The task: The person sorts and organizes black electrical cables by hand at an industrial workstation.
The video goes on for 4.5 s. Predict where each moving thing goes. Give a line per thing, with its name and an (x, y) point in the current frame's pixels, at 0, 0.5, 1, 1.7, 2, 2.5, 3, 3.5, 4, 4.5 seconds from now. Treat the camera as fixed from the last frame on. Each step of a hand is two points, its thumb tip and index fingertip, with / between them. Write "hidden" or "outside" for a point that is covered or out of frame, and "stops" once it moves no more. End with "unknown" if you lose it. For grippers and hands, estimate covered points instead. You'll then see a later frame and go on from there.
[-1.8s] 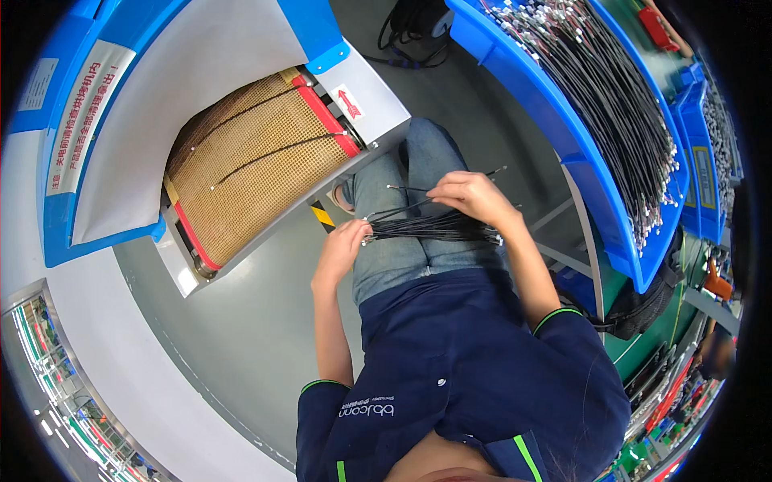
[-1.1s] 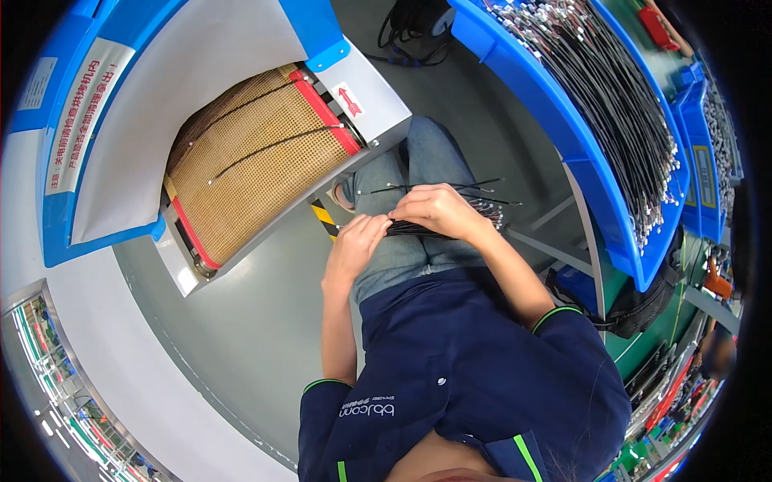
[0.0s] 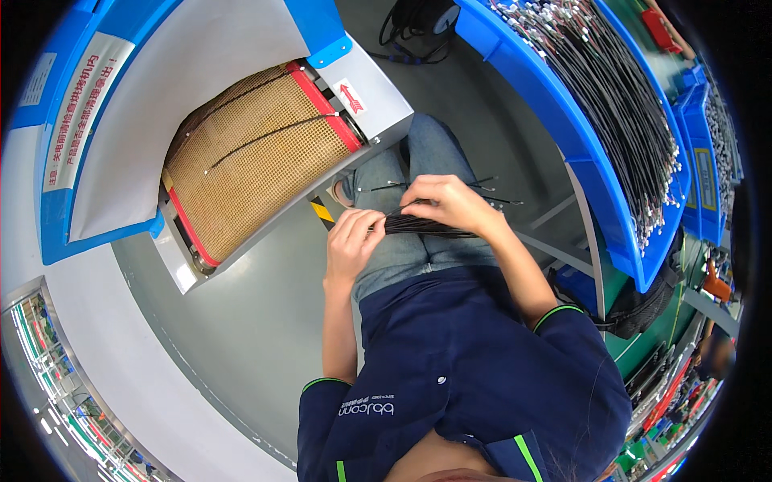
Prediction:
black cable with white connectors: (439, 194) (431, 191) (412, 183) (365, 188) (365, 189) (361, 197) (356, 201) (272, 160) (273, 141) (273, 141)
black cable with white connectors: (407, 184) (407, 184) (407, 184) (407, 184) (407, 184) (407, 184) (407, 184) (407, 184) (407, 184) (432, 190)
left hand: (382, 219)/(381, 214) (368, 216)/(366, 210) (335, 217)/(331, 213) (295, 229)/(291, 227) (297, 231)/(294, 229) (295, 234)/(291, 232) (290, 234)/(286, 231) (224, 181)/(220, 180) (219, 186)/(213, 176) (339, 203)/(336, 189)
right hand: (408, 213)/(405, 205) (417, 201)/(413, 190) (426, 183)/(427, 176) (451, 169)/(452, 162) (451, 168)/(452, 162) (448, 174)/(449, 167) (445, 186)/(448, 180) (355, 145)/(355, 136) (397, 146)/(397, 137) (437, 192)/(440, 185)

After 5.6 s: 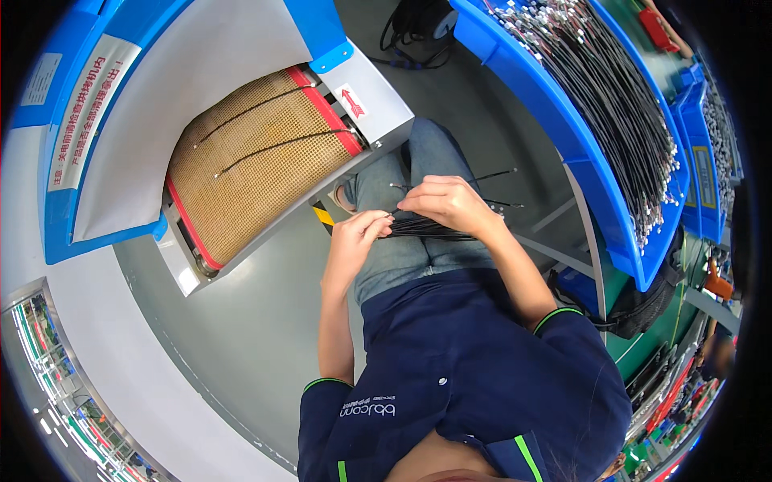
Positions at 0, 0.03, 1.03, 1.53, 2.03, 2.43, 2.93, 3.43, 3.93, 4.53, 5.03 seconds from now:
black cable with white connectors: (449, 189) (449, 189) (451, 196) (449, 200) (447, 199) (445, 199) (390, 185) (369, 192) (367, 197) (335, 184) (277, 162)
left hand: (387, 218)/(389, 215) (387, 218)/(390, 214) (387, 217)/(387, 209) (383, 216)/(383, 210) (382, 219)/(383, 213) (376, 219)/(376, 213) (315, 223)/(312, 218) (296, 230)/(292, 226) (290, 234)/(285, 232) (264, 221)/(260, 218) (225, 190)/(218, 183)
right hand: (415, 211)/(406, 204) (414, 211)/(406, 204) (401, 215)/(401, 206) (407, 214)/(408, 206) (406, 214)/(406, 207) (410, 209)/(408, 202) (444, 184)/(442, 172) (451, 179)/(450, 171) (449, 179)/(450, 171) (422, 168)/(424, 162) (355, 145)/(352, 135)

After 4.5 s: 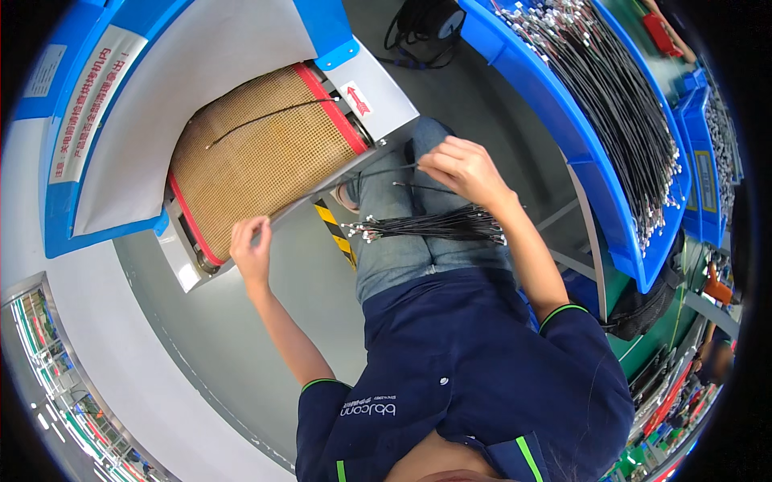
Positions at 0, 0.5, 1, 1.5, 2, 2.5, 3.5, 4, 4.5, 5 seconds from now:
black cable with white connectors: (341, 182) (282, 160) (271, 123) stops
black cable with white connectors: (456, 193) (456, 193) (459, 193) (448, 188) (453, 191) (455, 196) (431, 186) (377, 187) (373, 194) (368, 194)
left hand: (266, 220)/(262, 217) (227, 189)/(220, 181) (317, 203)/(313, 187) (375, 210)/(372, 193) (388, 214)/(388, 209) (389, 213)/(386, 203) (358, 211)/(357, 205) (301, 224)/(297, 219) (298, 229)/(294, 225) (294, 233)/(291, 229)
right hand: (425, 168)/(427, 162) (358, 145)/(355, 134) (447, 194)/(448, 187) (443, 193)/(444, 187) (405, 212)/(402, 204) (403, 213)/(403, 204) (427, 194)/(418, 183) (455, 173)/(453, 164) (451, 178)/(457, 168) (453, 187)/(455, 179)

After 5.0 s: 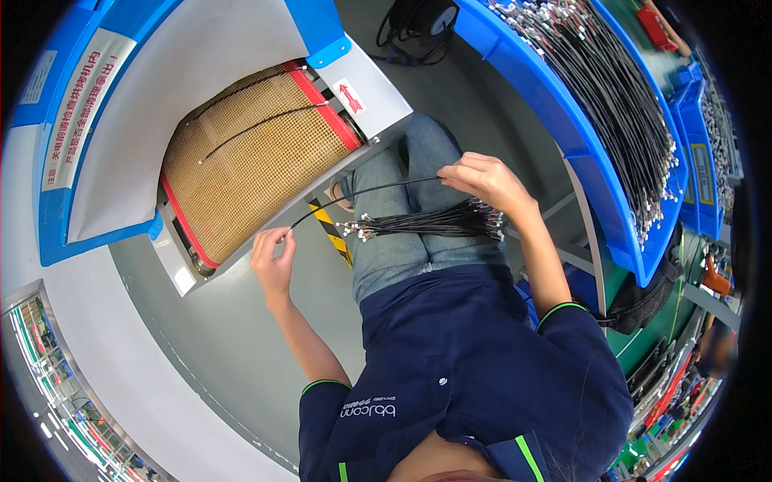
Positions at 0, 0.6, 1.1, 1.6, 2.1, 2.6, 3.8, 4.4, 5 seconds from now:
black cable with white connectors: (363, 192) (360, 193) (361, 198) (361, 202) (320, 190) (257, 165) (270, 137) stops
right hand: (448, 182)/(451, 174) (446, 175)/(446, 165) (443, 178)/(444, 168) (444, 185)/(448, 179) (414, 170)/(419, 163) (342, 140)/(343, 132) (435, 203)/(432, 195) (399, 206)/(398, 203) (400, 202)/(395, 195)

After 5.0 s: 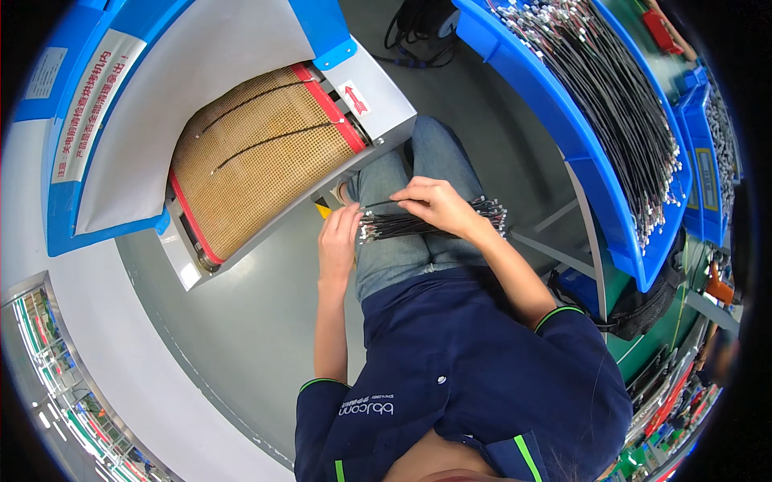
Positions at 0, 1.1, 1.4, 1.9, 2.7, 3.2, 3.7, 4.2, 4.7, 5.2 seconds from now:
black cable with white connectors: (425, 199) (446, 197) (447, 201) (450, 196) (405, 184) (372, 191) (368, 192) (363, 198) (326, 182) (282, 140)
left hand: (360, 214)/(354, 204) (381, 218)/(378, 211) (383, 216)/(383, 209) (379, 215)/(379, 208) (322, 218)/(319, 214) (292, 228)/(290, 223) (287, 231)/(284, 227) (286, 233)/(283, 229) (261, 208)/(257, 204) (229, 190)/(222, 181)
right hand: (403, 203)/(399, 196) (398, 217)/(397, 209) (398, 214)/(396, 206) (408, 208)/(407, 200) (430, 185)/(431, 177) (447, 174)/(448, 168) (444, 180)/(446, 175) (443, 187)/(446, 181) (413, 172)/(415, 167) (375, 156)/(373, 146)

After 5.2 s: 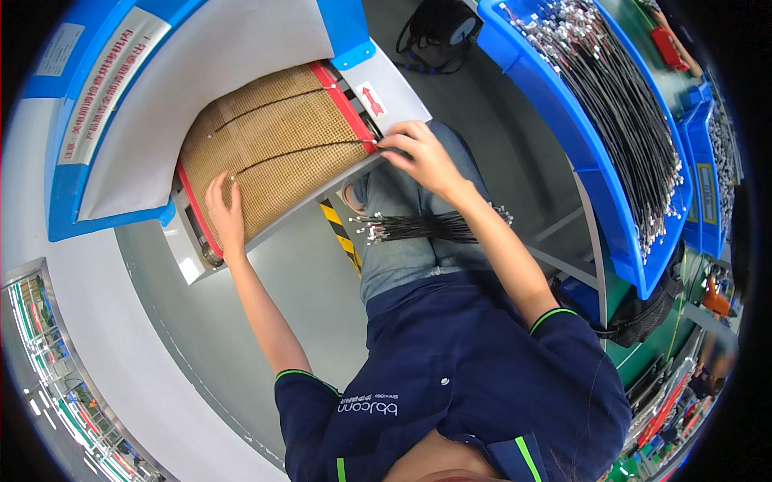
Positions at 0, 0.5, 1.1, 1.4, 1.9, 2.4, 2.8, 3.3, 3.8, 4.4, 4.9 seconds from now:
black cable with white connectors: hidden hidden (426, 213) (461, 200) (459, 201) (462, 201) (459, 208) (447, 192) (395, 188) (389, 193) (385, 200)
left hand: (236, 184)/(230, 174) (352, 222)/(353, 210) (356, 234)/(356, 230) (396, 224)/(396, 219) (402, 227)/(401, 223) (400, 222)/(396, 215) (396, 221)/(395, 214) (371, 218)/(370, 212) (321, 225)/(317, 219) (313, 229)/(309, 225) (308, 234)/(304, 229)
right hand: (388, 158)/(386, 147) (444, 221)/(445, 215) (456, 209)/(453, 201) (417, 221)/(413, 213) (415, 224)/(408, 217) (414, 222)/(412, 216) (415, 215)/(415, 209) (440, 201)/(435, 192) (471, 183)/(470, 175) (469, 182)/(470, 176) (465, 187)/(465, 180)

